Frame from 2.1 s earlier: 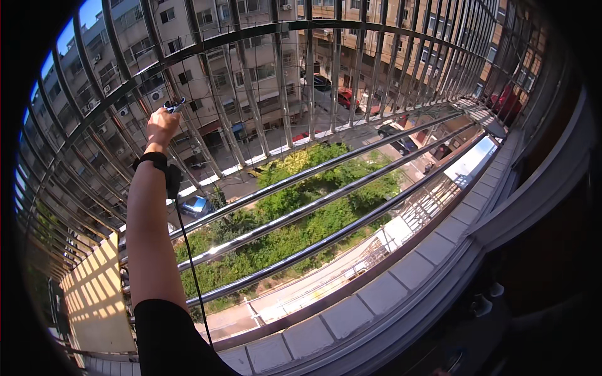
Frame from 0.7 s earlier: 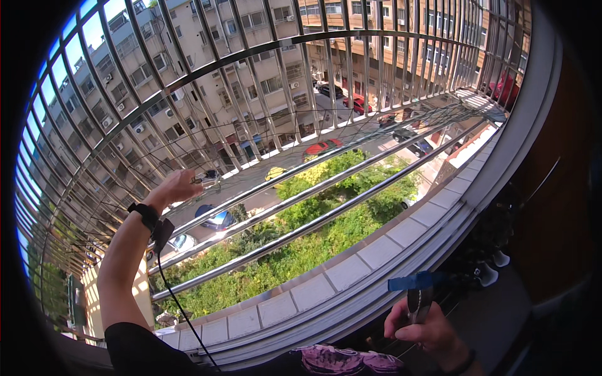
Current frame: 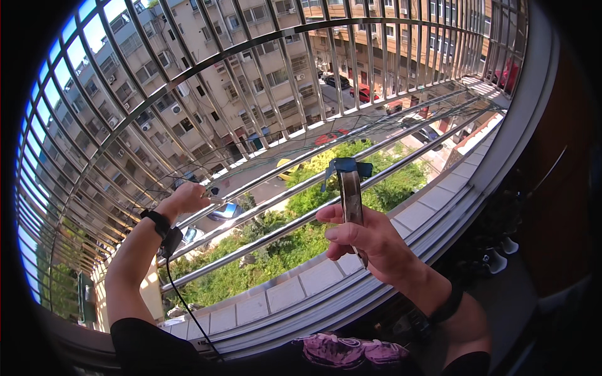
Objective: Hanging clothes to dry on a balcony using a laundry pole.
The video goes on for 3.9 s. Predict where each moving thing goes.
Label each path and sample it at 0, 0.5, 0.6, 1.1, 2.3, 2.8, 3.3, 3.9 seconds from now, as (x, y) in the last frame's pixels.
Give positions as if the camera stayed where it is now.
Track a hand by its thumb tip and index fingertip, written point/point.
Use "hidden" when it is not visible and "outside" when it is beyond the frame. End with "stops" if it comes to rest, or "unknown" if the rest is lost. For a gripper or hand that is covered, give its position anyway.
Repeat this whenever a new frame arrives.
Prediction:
metal clothes clamp with blue tips: (211, 192) (306, 308) (298, 258) (270, 240) (277, 231) (280, 237) (287, 231) (282, 229)
metal clothes clamp with blue tips: (351, 202) (349, 192) (382, 209) (399, 258) (323, 261) (320, 261) (320, 261) (326, 256)
left hand: (208, 199)/(199, 195) (285, 308)/(277, 300) (274, 265)/(267, 259) (265, 247)/(256, 238) (272, 235)/(264, 229) (277, 240)/(267, 235) (282, 237)/(275, 235) (288, 237)/(277, 214)
right hand: (335, 228)/(323, 215) (338, 206)/(328, 201) (368, 232)/(357, 218) (390, 276)/(393, 246) (341, 269)/(345, 266) (338, 269)/(344, 266) (339, 269)/(344, 266) (347, 272)/(346, 259)

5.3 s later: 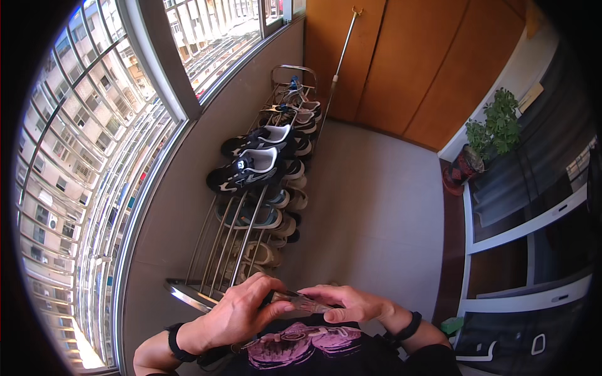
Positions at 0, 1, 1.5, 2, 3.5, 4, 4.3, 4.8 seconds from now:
metal clothes clamp with blue tips: (305, 303) (393, 126) (358, 70) (276, 7) (207, 81) (206, 67) (218, 48) hidden
left hand: (288, 308)/(282, 289) (389, 118)/(382, 117) (354, 64)/(336, 57) (211, 67)/(189, 71) (219, 87)/(212, 105) (215, 86)/(205, 99) (221, 66)/(209, 75) (334, 41)/(312, 40)
right hand: (323, 319)/(302, 291) (406, 140)/(391, 139) (374, 72)/(361, 73) (290, 7)/(283, 6) (210, 77)/(211, 77) (208, 68)/(203, 68) (237, 41)/(227, 41) (330, 34)/(318, 31)

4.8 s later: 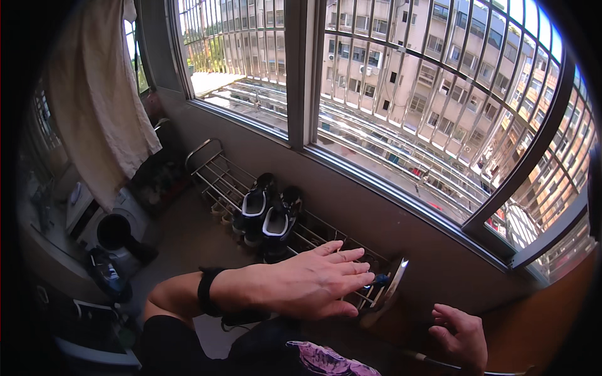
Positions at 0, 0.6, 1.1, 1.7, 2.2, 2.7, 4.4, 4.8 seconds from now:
metal laundry pole with forked tip: (425, 359) (425, 359) (425, 359) (425, 359) (448, 344) (491, 308) (83, 94) (105, 92)
beige trousers on a hanger: (102, 103) (102, 103) (102, 103) (102, 103) (102, 103) (102, 103) (93, 66) (118, 52)
left hand: (354, 309)/(370, 271) (251, 360)/(262, 332) (149, 335)/(154, 320) (201, 354)/(208, 338) (231, 373)/(232, 354) (200, 365)/(207, 347) (127, 216)/(130, 214) (134, 168)/(136, 158)
right hand: (432, 327)/(438, 302) (338, 363)/(335, 351) (275, 347)/(279, 344) (410, 368)/(407, 368) (459, 343)/(452, 341) (356, 353)/(355, 360) (89, 130)/(93, 132) (108, 128)/(112, 131)

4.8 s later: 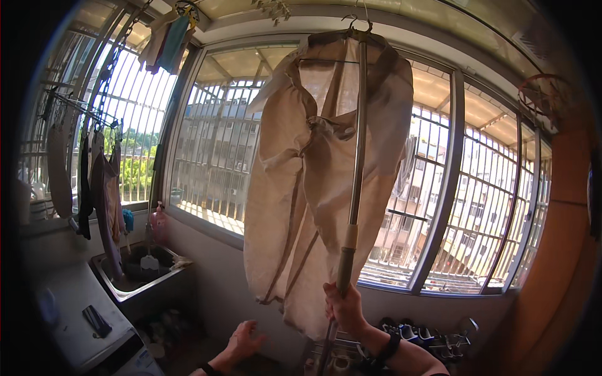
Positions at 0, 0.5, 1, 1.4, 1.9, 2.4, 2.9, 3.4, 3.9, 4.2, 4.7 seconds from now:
metal laundry pole with forked tip: (351, 235) (353, 247) (332, 228) (347, 198) (410, 189) (410, 206) (392, 196) (381, 198) (399, 206) (395, 205) (381, 197)
beige trousers on a hanger: (325, 179) (316, 174) (316, 172) (332, 168) (411, 182) (431, 203) (411, 189) (397, 187) (407, 182) (419, 182) (409, 184)
left hand: (266, 335)/(254, 321) (246, 269)/(228, 254) (245, 274)/(246, 278) (248, 282)/(244, 272) (282, 301)/(285, 298) (320, 358)/(321, 350) (314, 364)/(309, 366) (333, 325)/(325, 326) (351, 323)/(343, 324) (353, 329)/(347, 330) (344, 321)/(337, 324)
right hand: (327, 284)/(332, 289) (330, 296)/(331, 298) (307, 277)/(309, 281) (317, 247)/(320, 254) (374, 235)/(378, 243) (387, 249)/(392, 255) (376, 199)/(379, 205) (359, 228)/(361, 224) (381, 231)/(384, 228) (377, 237)/(381, 233) (364, 228)/(367, 222)

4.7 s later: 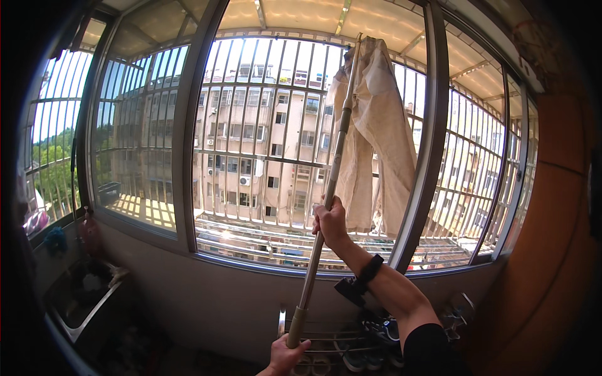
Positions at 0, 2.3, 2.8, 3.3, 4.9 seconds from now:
metal laundry pole with forked tip: (339, 155) (183, 326) (153, 327) (155, 337) (148, 337)
beige trousers on a hanger: (374, 136) (315, 203) (315, 203) hidden hidden
right hand: (317, 204)/(320, 195) (183, 330)/(184, 334) (150, 341)/(152, 340) (155, 346)/(157, 345) unknown

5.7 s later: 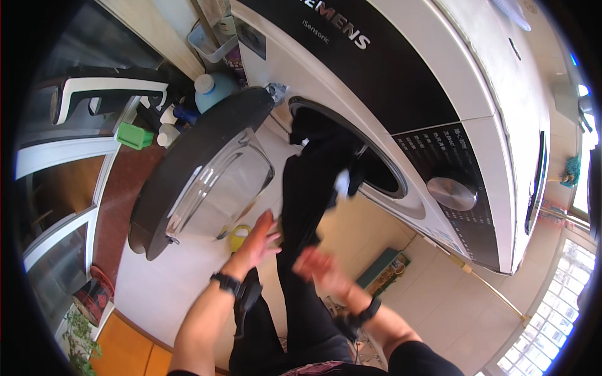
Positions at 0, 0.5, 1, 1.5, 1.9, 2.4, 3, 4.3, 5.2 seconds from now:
black garment with white label: (310, 193) (297, 274) (281, 298) outside outside outside outside (328, 357) (260, 344)
left hand: (278, 215)/(285, 217) (280, 306)/(289, 278) (209, 342)/(216, 307) unknown
right hand: (308, 265)/(304, 261) (308, 301)/(300, 295) outside unknown

